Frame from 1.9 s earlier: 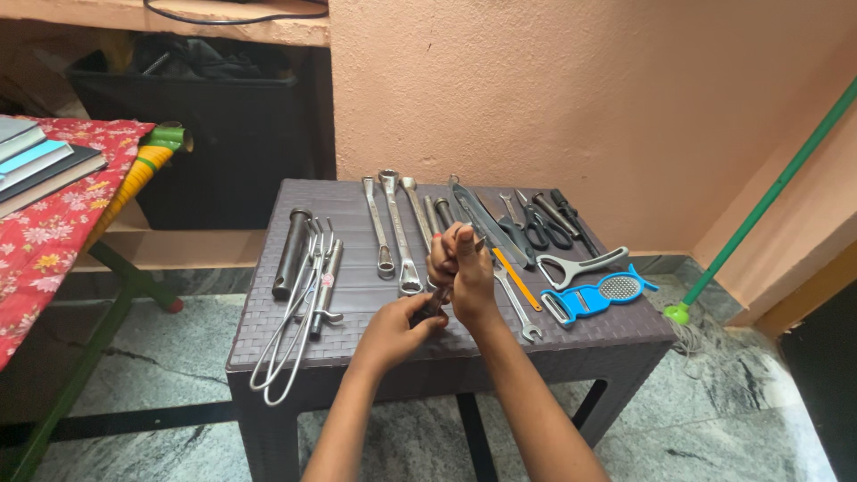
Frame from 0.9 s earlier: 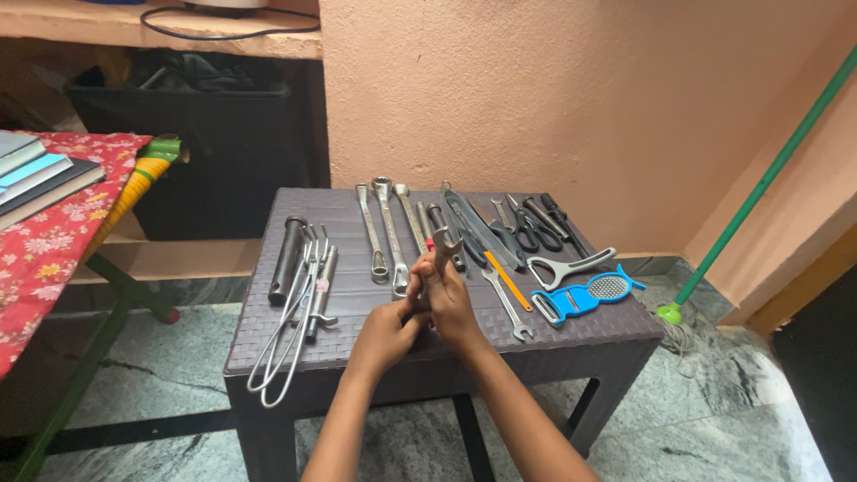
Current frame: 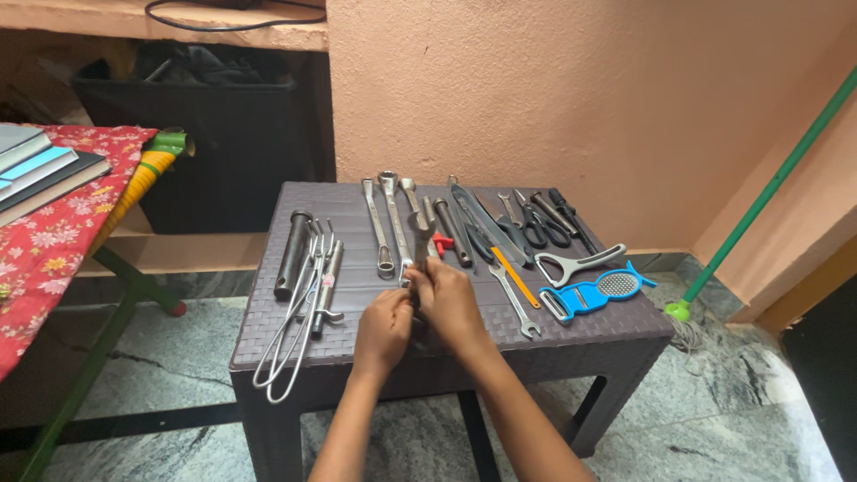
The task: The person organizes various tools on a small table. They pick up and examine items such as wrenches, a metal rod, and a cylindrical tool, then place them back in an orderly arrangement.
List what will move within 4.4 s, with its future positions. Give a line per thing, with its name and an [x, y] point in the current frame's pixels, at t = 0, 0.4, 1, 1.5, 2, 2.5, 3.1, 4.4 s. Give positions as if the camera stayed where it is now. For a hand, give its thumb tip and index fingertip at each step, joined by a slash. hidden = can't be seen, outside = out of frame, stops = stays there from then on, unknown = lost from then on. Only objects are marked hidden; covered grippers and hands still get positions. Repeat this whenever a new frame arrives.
large silver open-end wrench: [419, 268] [408, 273] [394, 266] [386, 266] [384, 268] [379, 266] [391, 265] [382, 251]
left hand: [405, 300]/[411, 299] [394, 289]/[405, 286] [406, 288]/[405, 276] [409, 289]/[407, 275] [402, 285]/[405, 280] [397, 281]/[400, 280] [403, 289]/[405, 273] [396, 281]/[399, 269]
right hand: [412, 270]/[414, 269] [407, 290]/[404, 284] [406, 316]/[399, 294] [401, 307]/[405, 291] [407, 312]/[403, 296] [407, 317]/[401, 286] [408, 317]/[405, 291] [410, 306]/[405, 290]

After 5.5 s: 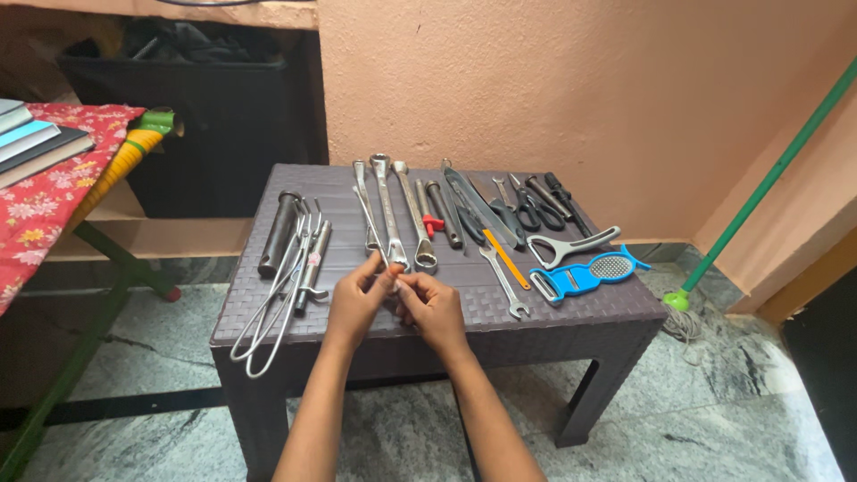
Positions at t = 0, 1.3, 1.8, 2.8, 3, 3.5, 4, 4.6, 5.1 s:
large silver open-end wrench: [378, 244] [402, 240] [383, 234] [359, 241] [359, 239] [365, 238] [355, 229] [351, 227] [351, 213]
left hand: [393, 270]/[393, 259] [396, 274]/[397, 278] [381, 267]/[377, 252] [362, 258]/[350, 243] [362, 263]/[360, 251] [386, 267]/[371, 256] [369, 253]/[356, 244] [361, 249]/[355, 244] [363, 240]/[365, 216]
right hand: [399, 285]/[393, 284] [391, 307]/[399, 298] [395, 299]/[391, 293] [389, 303]/[389, 300] [388, 304]/[388, 300] [390, 304]/[391, 301] [403, 288]/[399, 285] [376, 254]/[371, 240] [383, 248]/[371, 239]

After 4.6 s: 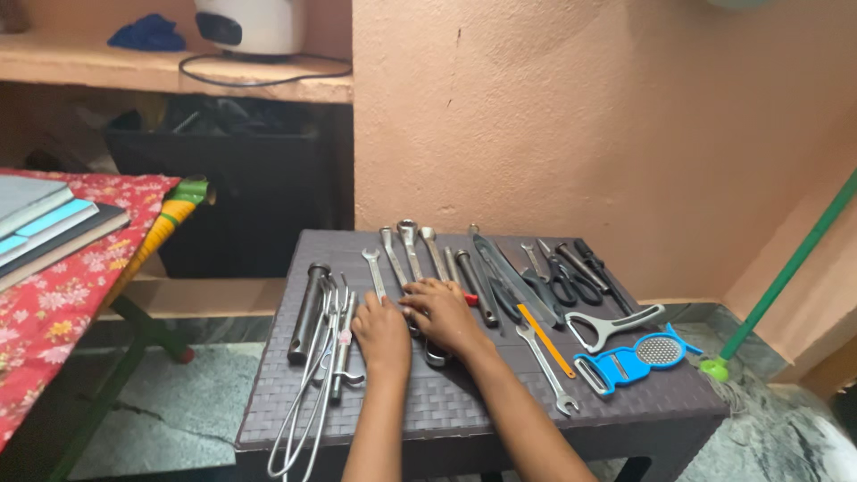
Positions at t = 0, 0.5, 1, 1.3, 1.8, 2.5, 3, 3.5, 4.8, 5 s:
large silver open-end wrench: [379, 285] [379, 271] [380, 267] stops
left hand: [390, 309]/[383, 302] [392, 299]/[394, 274] [396, 292]/[395, 285] [396, 296]/[395, 286] [392, 296]/[389, 285] [396, 299]/[392, 286] [399, 296]/[391, 281] [389, 291]/[390, 281] [414, 292]/[409, 277] [416, 294]/[411, 278]
right hand: [407, 316]/[401, 301] [414, 311]/[402, 301] [409, 307]/[402, 296] [412, 306]/[401, 297] [410, 299]/[404, 297] [408, 305]/[404, 291] [410, 298]/[410, 289] [420, 290]/[420, 286] stops

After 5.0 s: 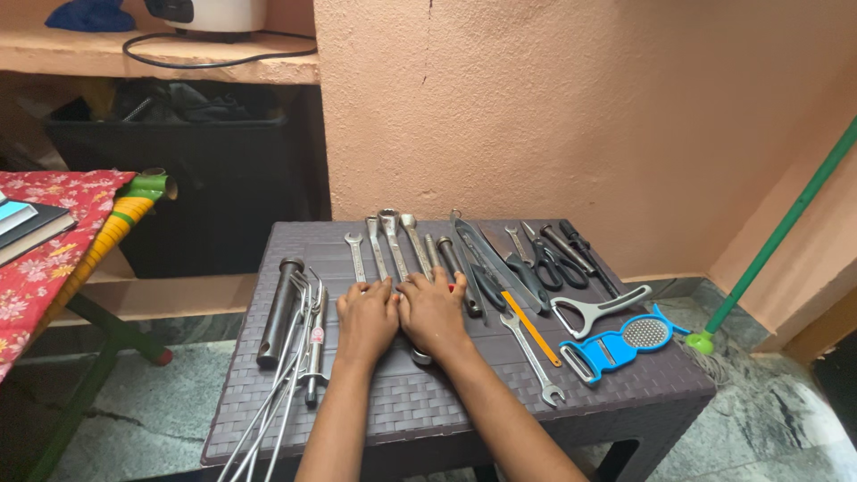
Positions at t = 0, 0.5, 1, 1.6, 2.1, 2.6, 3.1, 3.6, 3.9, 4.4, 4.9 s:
thick dark metal rod with flanged head: [279, 312] [279, 312] [279, 312] [279, 312] [279, 312] [279, 312] [280, 302] [281, 293] [279, 299] [275, 302] [280, 271]
left hand: [396, 297]/[390, 280] [397, 300]/[394, 279] [396, 299]/[395, 279] [372, 299]/[370, 289] [379, 303]/[379, 293] [354, 285]/[359, 262] [300, 274]/[301, 263] [276, 317]/[258, 311] [280, 322]/[269, 321] [260, 300]/[261, 311] [307, 270]/[296, 288]
right hand: [401, 299]/[400, 286] [402, 300]/[402, 284] [404, 299]/[401, 285] [415, 287]/[412, 283] [414, 287]/[412, 286] [418, 281]/[414, 282] [422, 282]/[416, 283] [421, 284]/[416, 286] stops

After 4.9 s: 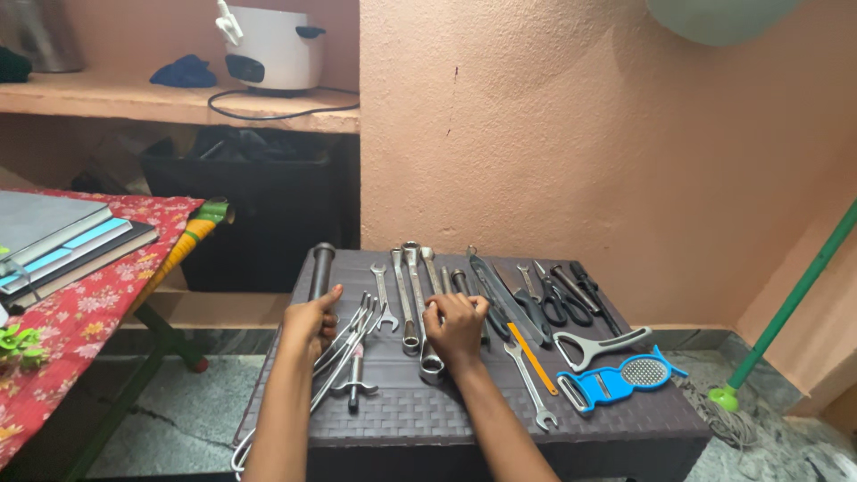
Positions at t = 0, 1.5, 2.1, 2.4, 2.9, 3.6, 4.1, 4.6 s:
thick dark metal rod with flanged head: [319, 287] [445, 322] stops
left hand: [341, 287]/[331, 302] [428, 347]/[422, 327] [423, 336]/[416, 330] stops
right hand: [432, 305]/[428, 308] [423, 306]/[476, 277] [432, 302]/[476, 274] [439, 292]/[474, 280] [463, 285]/[465, 277] stops

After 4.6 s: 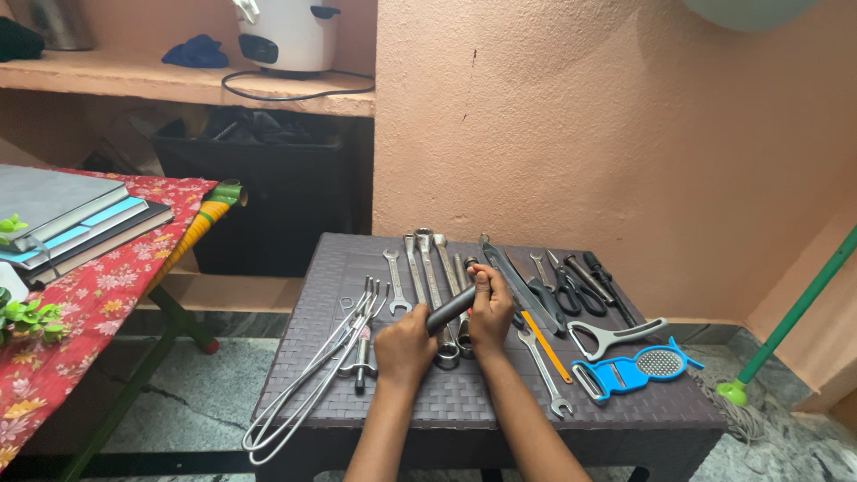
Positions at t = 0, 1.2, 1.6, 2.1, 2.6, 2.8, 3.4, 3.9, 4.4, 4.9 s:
thick dark metal rod with flanged head: [451, 309] [452, 310] [452, 310] [452, 306] [449, 304] [453, 307] [474, 312] [457, 301] [449, 301] [450, 298]
left hand: [435, 322]/[424, 319] [433, 324]/[425, 321] [434, 324]/[426, 321] [446, 322]/[428, 318] [453, 322]/[426, 308] [455, 324]/[426, 309] [468, 341]/[457, 310] [442, 312]/[441, 297] [454, 324]/[433, 302] [430, 308]/[433, 310]
right hand: [482, 273]/[475, 269] [482, 274]/[474, 270] [483, 275]/[474, 272] [472, 276]/[498, 256] [454, 285]/[452, 266] [462, 281]/[453, 275] [507, 275]/[489, 283] [485, 278]/[466, 273] [458, 286]/[456, 286] [484, 275]/[454, 275]

